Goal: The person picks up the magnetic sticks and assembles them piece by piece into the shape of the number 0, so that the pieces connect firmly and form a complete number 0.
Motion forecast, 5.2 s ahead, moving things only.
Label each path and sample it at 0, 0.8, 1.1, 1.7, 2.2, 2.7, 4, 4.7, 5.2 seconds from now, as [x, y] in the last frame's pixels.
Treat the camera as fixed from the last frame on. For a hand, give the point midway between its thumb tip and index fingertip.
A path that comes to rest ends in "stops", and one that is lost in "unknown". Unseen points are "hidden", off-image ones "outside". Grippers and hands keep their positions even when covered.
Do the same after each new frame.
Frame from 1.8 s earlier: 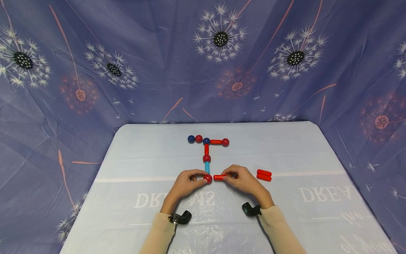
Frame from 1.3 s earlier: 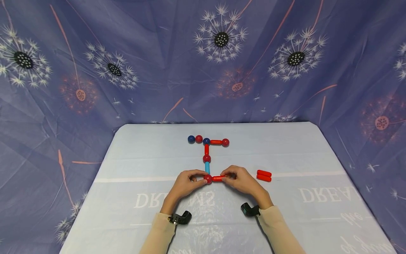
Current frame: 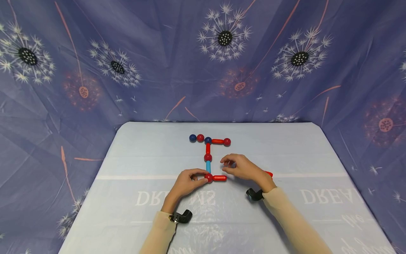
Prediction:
red magnetic ball: [200, 138] [200, 138] [200, 138] [200, 138] [200, 138] [203, 134] [222, 156] [232, 171] [237, 176]
right hand: [222, 168] [221, 150] [218, 146] [205, 136] [199, 136] [201, 133] [223, 155] [233, 172] [237, 178]

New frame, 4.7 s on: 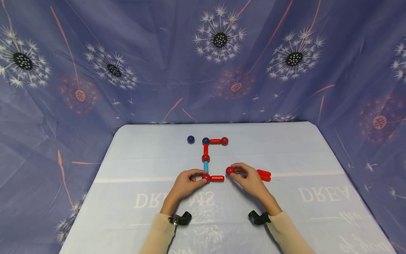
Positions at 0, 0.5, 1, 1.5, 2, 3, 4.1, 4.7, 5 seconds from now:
red magnetic ball: [230, 171] [235, 176] [231, 178] stops
right hand: [231, 173] [236, 178] [232, 180] [230, 181] [230, 180] [238, 175] [263, 171] stops

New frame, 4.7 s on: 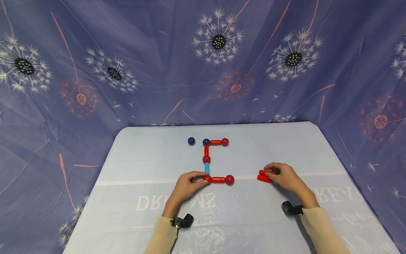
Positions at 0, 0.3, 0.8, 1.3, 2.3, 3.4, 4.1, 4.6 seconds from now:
red magnetic stick: [265, 173] [265, 173] [263, 168] [256, 168] [241, 166] [232, 165] stops
right hand: [267, 173] [266, 173] [264, 170] [258, 169] [241, 166] [233, 163] [232, 163] [232, 167]

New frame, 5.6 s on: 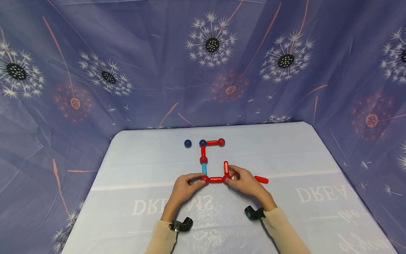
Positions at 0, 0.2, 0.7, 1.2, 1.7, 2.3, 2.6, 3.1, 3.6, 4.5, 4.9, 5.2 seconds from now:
dark blue magnetic ball: [188, 143] [188, 143] [188, 143] [188, 143] [188, 143] [188, 143] [188, 143] [195, 139] [209, 144] [220, 152] [222, 153] [224, 157]
left hand: [205, 180] [205, 180] [202, 176] [194, 157] [185, 144] [188, 143] [189, 143] [196, 139] [209, 144] [221, 153] [223, 154] [225, 157]

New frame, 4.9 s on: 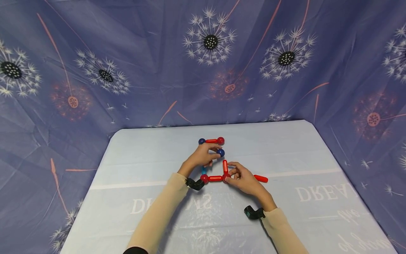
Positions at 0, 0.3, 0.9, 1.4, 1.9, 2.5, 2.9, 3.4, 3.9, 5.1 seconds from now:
red magnetic stick: [261, 179] [261, 179] [261, 179] [261, 179] [261, 179] [261, 179] [260, 178] [260, 178] [254, 171] [238, 155]
left hand: [222, 153] [224, 156] [224, 157] [224, 157] [218, 153] [201, 157] stops

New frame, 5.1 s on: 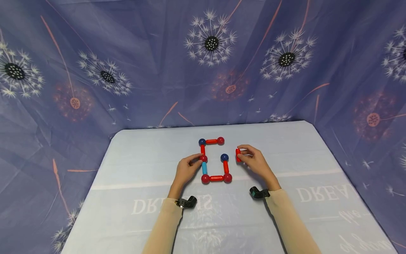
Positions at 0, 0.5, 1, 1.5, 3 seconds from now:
red magnetic stick: [239, 155] [231, 147] [225, 147] [223, 148] [222, 148]
right hand: [239, 152] [231, 144] [226, 143] [223, 144] [223, 146]

